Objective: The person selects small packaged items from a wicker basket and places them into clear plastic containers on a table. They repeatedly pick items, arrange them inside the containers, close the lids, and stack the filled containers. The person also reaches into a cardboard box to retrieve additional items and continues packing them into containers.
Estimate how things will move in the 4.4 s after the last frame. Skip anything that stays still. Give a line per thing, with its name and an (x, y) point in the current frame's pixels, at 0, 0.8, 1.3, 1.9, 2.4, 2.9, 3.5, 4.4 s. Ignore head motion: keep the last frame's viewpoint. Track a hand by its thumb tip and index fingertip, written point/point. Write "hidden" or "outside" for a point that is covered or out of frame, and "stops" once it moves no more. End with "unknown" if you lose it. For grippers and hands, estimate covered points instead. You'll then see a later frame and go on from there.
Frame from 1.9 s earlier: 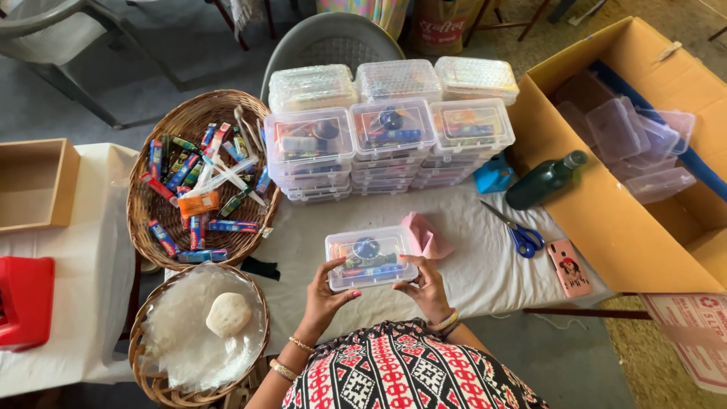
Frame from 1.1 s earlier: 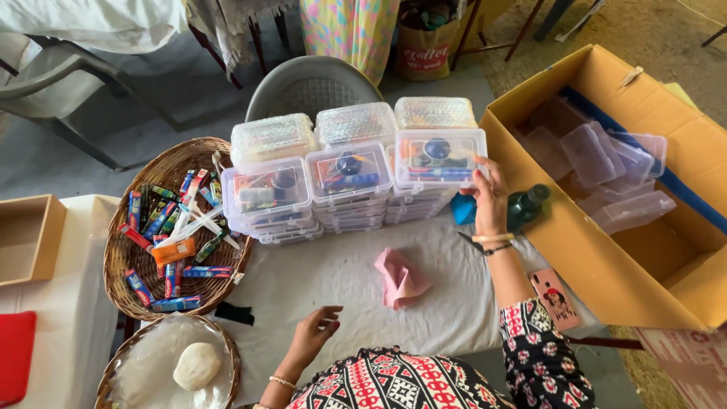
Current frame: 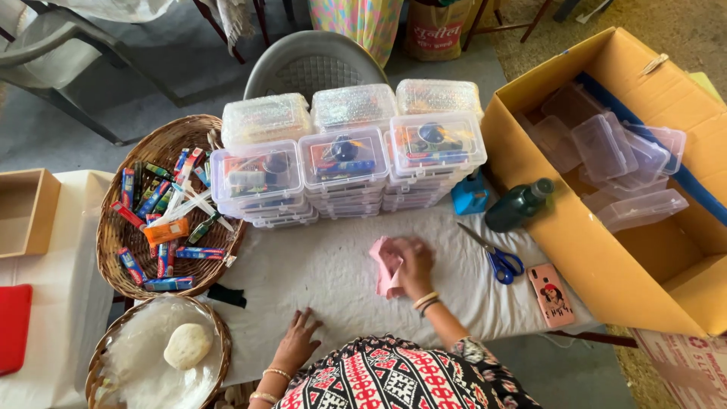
pink cloth: (387, 267) (439, 283) (421, 289) (427, 285) (323, 261) (306, 344) (345, 298) (386, 281)
orange soap packet: (166, 231) (166, 231) (166, 231) (188, 230) (213, 272) (274, 332) (301, 300) (273, 272)
left hand: (319, 344)/(322, 322) (301, 352)/(301, 340) (214, 281)/(214, 277) (194, 234)/(193, 225) (235, 277)/(225, 260) (300, 335)/(298, 309) (303, 306)/(302, 293) (224, 243)/(225, 241)
right hand: (391, 260)/(401, 241) (431, 289)/(436, 284) (407, 305)/(419, 300) (411, 311)/(422, 306) (340, 288)/(338, 272) (313, 337)/(317, 331) (347, 290)/(353, 292) (395, 302)/(398, 275)

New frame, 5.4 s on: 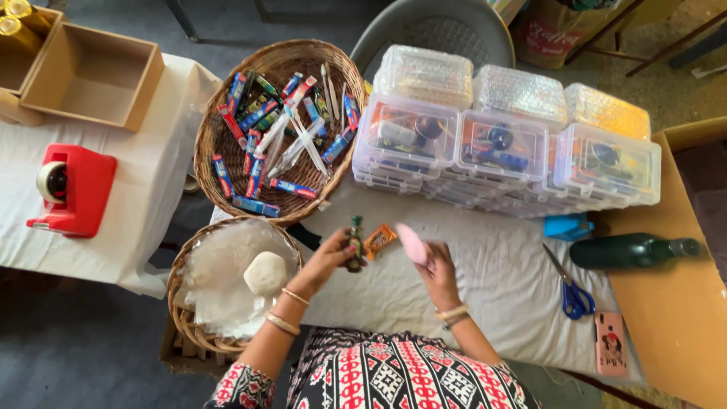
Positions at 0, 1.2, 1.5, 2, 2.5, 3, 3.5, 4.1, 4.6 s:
pink cloth: (412, 244) (411, 284) (441, 293) (436, 308) (384, 262) (394, 266) (409, 292) (442, 297) (441, 297)
blue and red toothpaste box: (293, 189) (293, 189) (293, 189) (297, 188) (385, 280) (384, 295) (350, 236) (345, 228) (345, 228)
left hand: (354, 246)/(360, 235) (361, 238)/(358, 226) (354, 233)/(355, 220) (279, 190)/(282, 185) (375, 271)/(382, 255) (381, 282)/(389, 280) (347, 242)/(347, 230) (348, 259)/(342, 233) (352, 324)/(363, 289)
right hand: (415, 261)/(421, 245) (418, 287)/(413, 282) (443, 304)/(448, 282) (435, 316)/(437, 300) (390, 263)/(390, 240) (393, 277)/(384, 273) (407, 296)/(403, 288) (440, 297)/(443, 288) (437, 295)/(441, 290)

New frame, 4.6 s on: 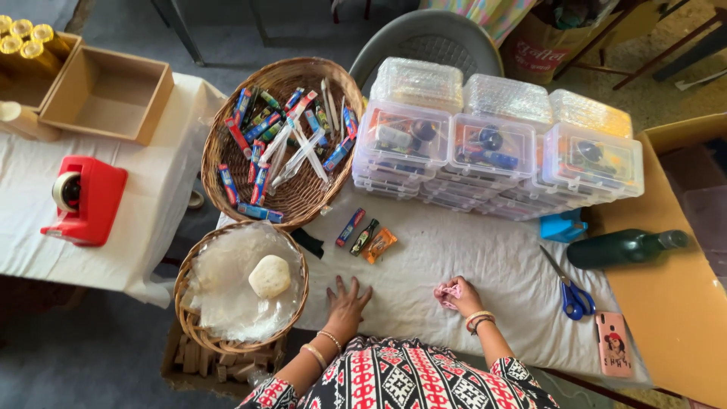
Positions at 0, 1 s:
left hand: (360, 321)/(370, 286) (440, 287)/(455, 277)
right hand: (443, 293)/(447, 287) (499, 303)/(496, 287)

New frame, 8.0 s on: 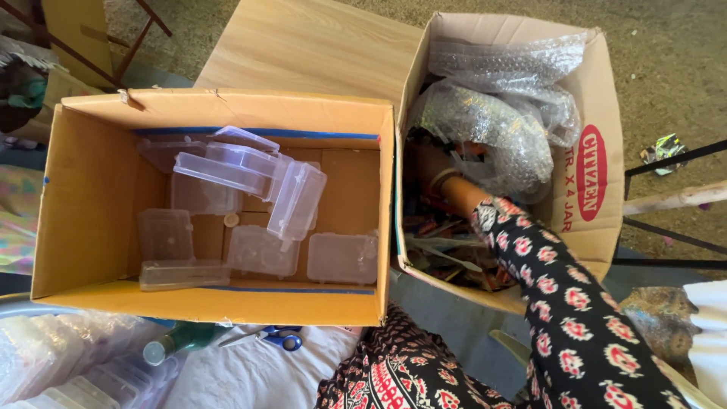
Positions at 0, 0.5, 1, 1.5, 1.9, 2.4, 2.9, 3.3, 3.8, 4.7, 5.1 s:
pink cloth: hidden hidden hidden outside (283, 402) (273, 360) (301, 390) outside outside outside outside
bunch of orange packets and toothpaste: hidden hidden hidden hidden hidden (497, 213) (487, 253) (390, 299) outside outside outside
right hand: (404, 163)/(403, 154) (423, 228)/(423, 218) (364, 212)/(362, 205) (246, 219)/(236, 213) (339, 175)/(329, 166) (491, 188)/(476, 167) (520, 199)/(488, 197) (414, 251)/(408, 250) outside (254, 399)/(248, 393) (313, 315)/(299, 304)

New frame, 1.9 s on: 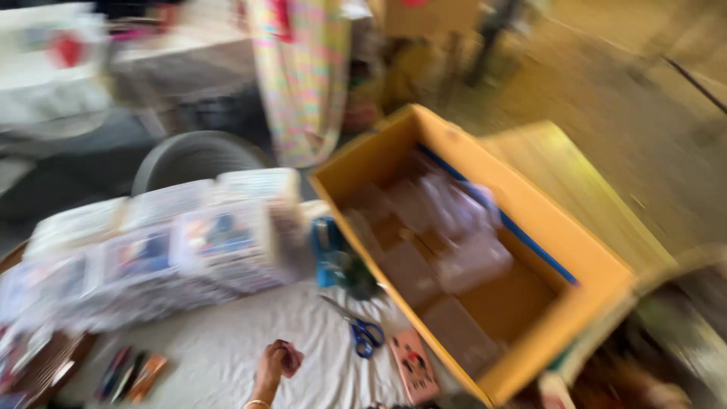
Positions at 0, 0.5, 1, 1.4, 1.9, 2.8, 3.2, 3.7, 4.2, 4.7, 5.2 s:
pink cloth: (290, 358) (328, 320) (331, 358) (313, 392) outside (213, 404) (223, 379) (308, 343) (365, 358) (287, 342) (271, 355)
bunch of orange packets and toothpaste: hidden (651, 372) (627, 390) (472, 363) (198, 380) (46, 359) stops
small round jar with gold lid: hidden hidden hidden hidden hidden (71, 350) (71, 350) (71, 350) (143, 358) (203, 365) (248, 376)
left hand: (285, 349)/(288, 349) (329, 315)/(325, 308) (339, 334)/(336, 348) (316, 371)/(318, 374) outside outside/(200, 402) (214, 379)/(210, 369) (210, 368)/(206, 357) (166, 328)/(160, 320) (218, 346)/(227, 347) (270, 364)/(286, 351)
right hand: (496, 251)/(490, 240) (635, 367)/(624, 344) (661, 397)/(624, 372) (494, 358)/(487, 354) (244, 347)/(247, 340) (291, 330)/(290, 322) (372, 323)/(372, 305) (310, 344)/(302, 335) (360, 355)/(360, 350) (288, 354)/(283, 341) (263, 350)/(270, 355)

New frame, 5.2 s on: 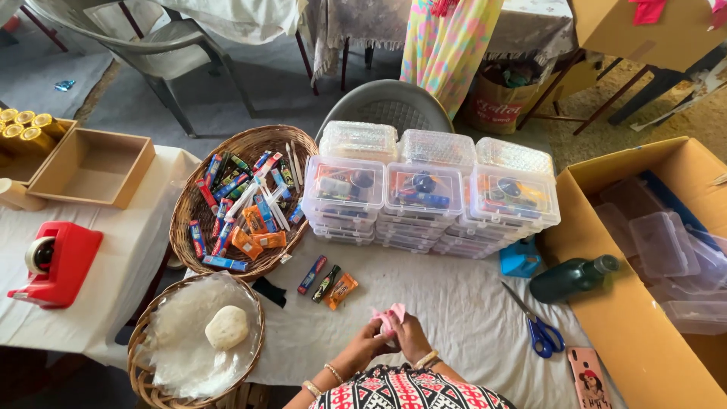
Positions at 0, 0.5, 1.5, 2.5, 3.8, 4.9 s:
pink cloth: (391, 318) (431, 340) (438, 339) (436, 345) (449, 335) hidden
small round jar with gold lid: (387, 329) (374, 304) (356, 268) stops
small clear plastic bag: hidden hidden (173, 318) (167, 315) (392, 336) (431, 328)
left hand: (383, 324)/(393, 319) (357, 283)/(364, 266) (201, 325)/(173, 314) (185, 325)/(164, 320) (372, 323)/(378, 317) (419, 326)/(416, 325)
right hand: (390, 311)/(384, 316) (427, 335)/(428, 335) (435, 343)/(437, 335) (433, 347)/(437, 337) (444, 331)/(456, 303) (443, 326)/(441, 314)

